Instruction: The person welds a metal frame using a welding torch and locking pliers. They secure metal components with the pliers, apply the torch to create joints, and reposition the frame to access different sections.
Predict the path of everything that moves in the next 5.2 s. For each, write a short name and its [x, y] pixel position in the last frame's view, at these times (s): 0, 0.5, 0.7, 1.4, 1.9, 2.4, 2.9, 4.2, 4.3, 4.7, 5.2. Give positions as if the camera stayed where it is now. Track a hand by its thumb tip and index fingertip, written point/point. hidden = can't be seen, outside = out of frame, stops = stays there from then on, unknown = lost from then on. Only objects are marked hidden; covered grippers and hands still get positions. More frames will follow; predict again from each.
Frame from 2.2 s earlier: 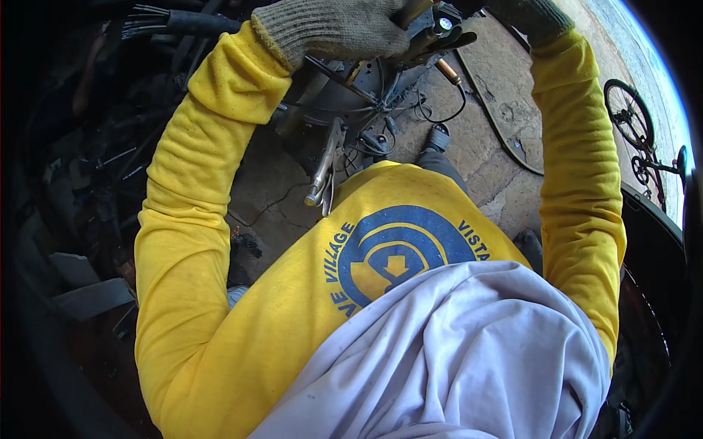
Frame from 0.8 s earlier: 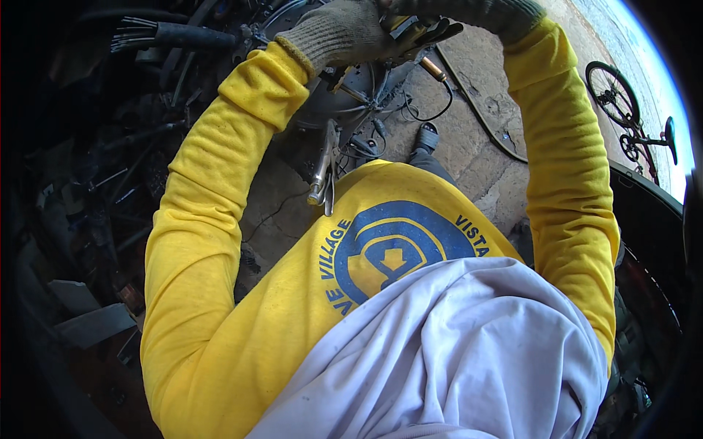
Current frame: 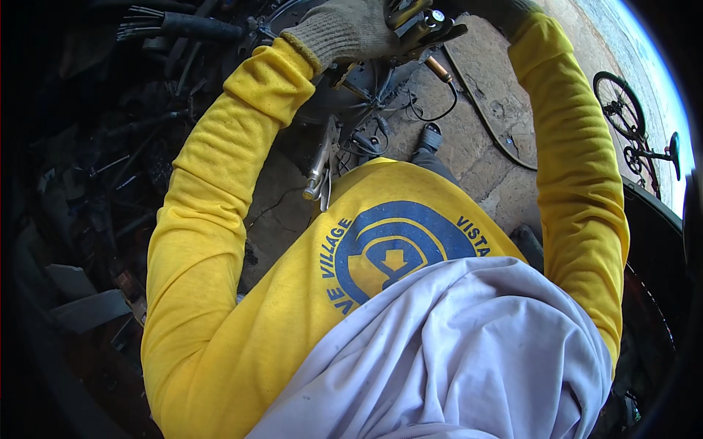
locking pliers with red-tipped lever: [404, 13] [405, 14] [406, 12] [416, 15] [413, 15] [400, 11] [370, 6] [386, 89] [388, 91] [382, 114] [418, 122]
left hand: [430, 45]/outside [418, 45]/outside [424, 43]/outside [421, 35]/[425, 24] [422, 38]/[444, 23] [398, 42]/[407, 25] [379, 40]/[378, 30] [330, 105]/[330, 59] [336, 114]/[347, 73] [399, 102]/[407, 91] [341, 78]/[364, 57]
right hand: outside outside outside outside outside outside outside [385, 156]/[372, 141] [381, 159]/[368, 145] [391, 152]/[376, 120] [394, 196]/[402, 155]

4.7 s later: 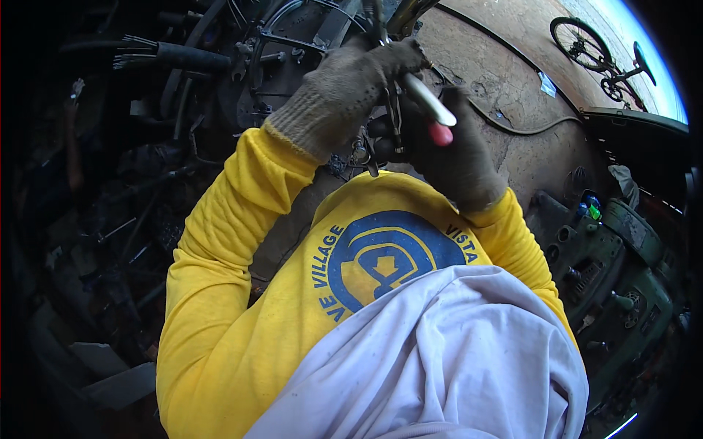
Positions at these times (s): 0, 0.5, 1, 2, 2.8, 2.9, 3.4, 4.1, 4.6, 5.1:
locking pliers with red-tipped lever: [398, 79] [427, 89] [382, 128] [408, 108] outside outside outside [371, 3] outside outside
left hand: [412, 60]/[412, 57] [360, 42]/[369, 30] [313, 64]/[311, 63] [328, 71]/[324, 54] [365, 13]/[365, 5] [357, 18]/[362, 2] [374, 39]/outside [368, 28]/[353, 4] [376, 21]/[357, 4] [375, 39]/[347, 15]
right hand: [419, 107]/[391, 92] [426, 169]/[423, 122] [410, 188]/[405, 146] [432, 168]/[410, 136] unknown

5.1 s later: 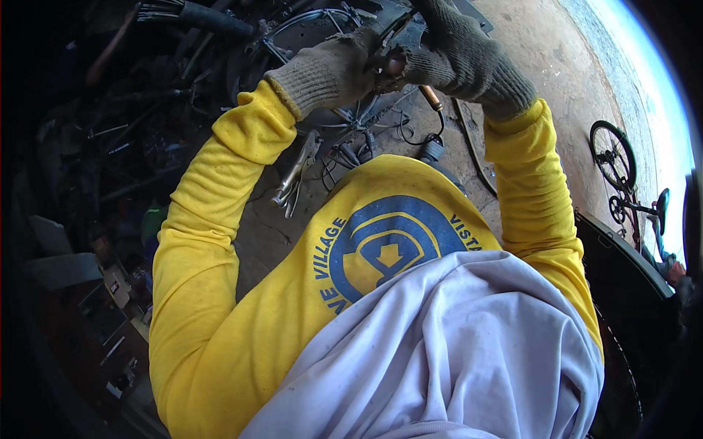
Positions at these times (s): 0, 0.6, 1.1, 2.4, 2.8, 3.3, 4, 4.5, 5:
locking pliers with red-tipped lever: [395, 33] [393, 52] [386, 45] [393, 45] [397, 46] [400, 40] [397, 39] [393, 41] [390, 46]
left hand: [374, 77]/[365, 39] [387, 92]/[400, 52] [375, 79]/[381, 42] [393, 67]/[386, 42] [394, 70]/[388, 46] [389, 74]/[385, 44] [392, 77]/[386, 46] [391, 75]/[396, 46] [393, 77]/[402, 50]
right hand: [388, 86]/outside [387, 92]/outside [373, 86]/outside [385, 61]/[391, 46] [392, 60]/[397, 40] [403, 47]/[417, 15] [395, 50]/[404, 21] [387, 41]/[402, 22] [392, 45]/[403, 27]

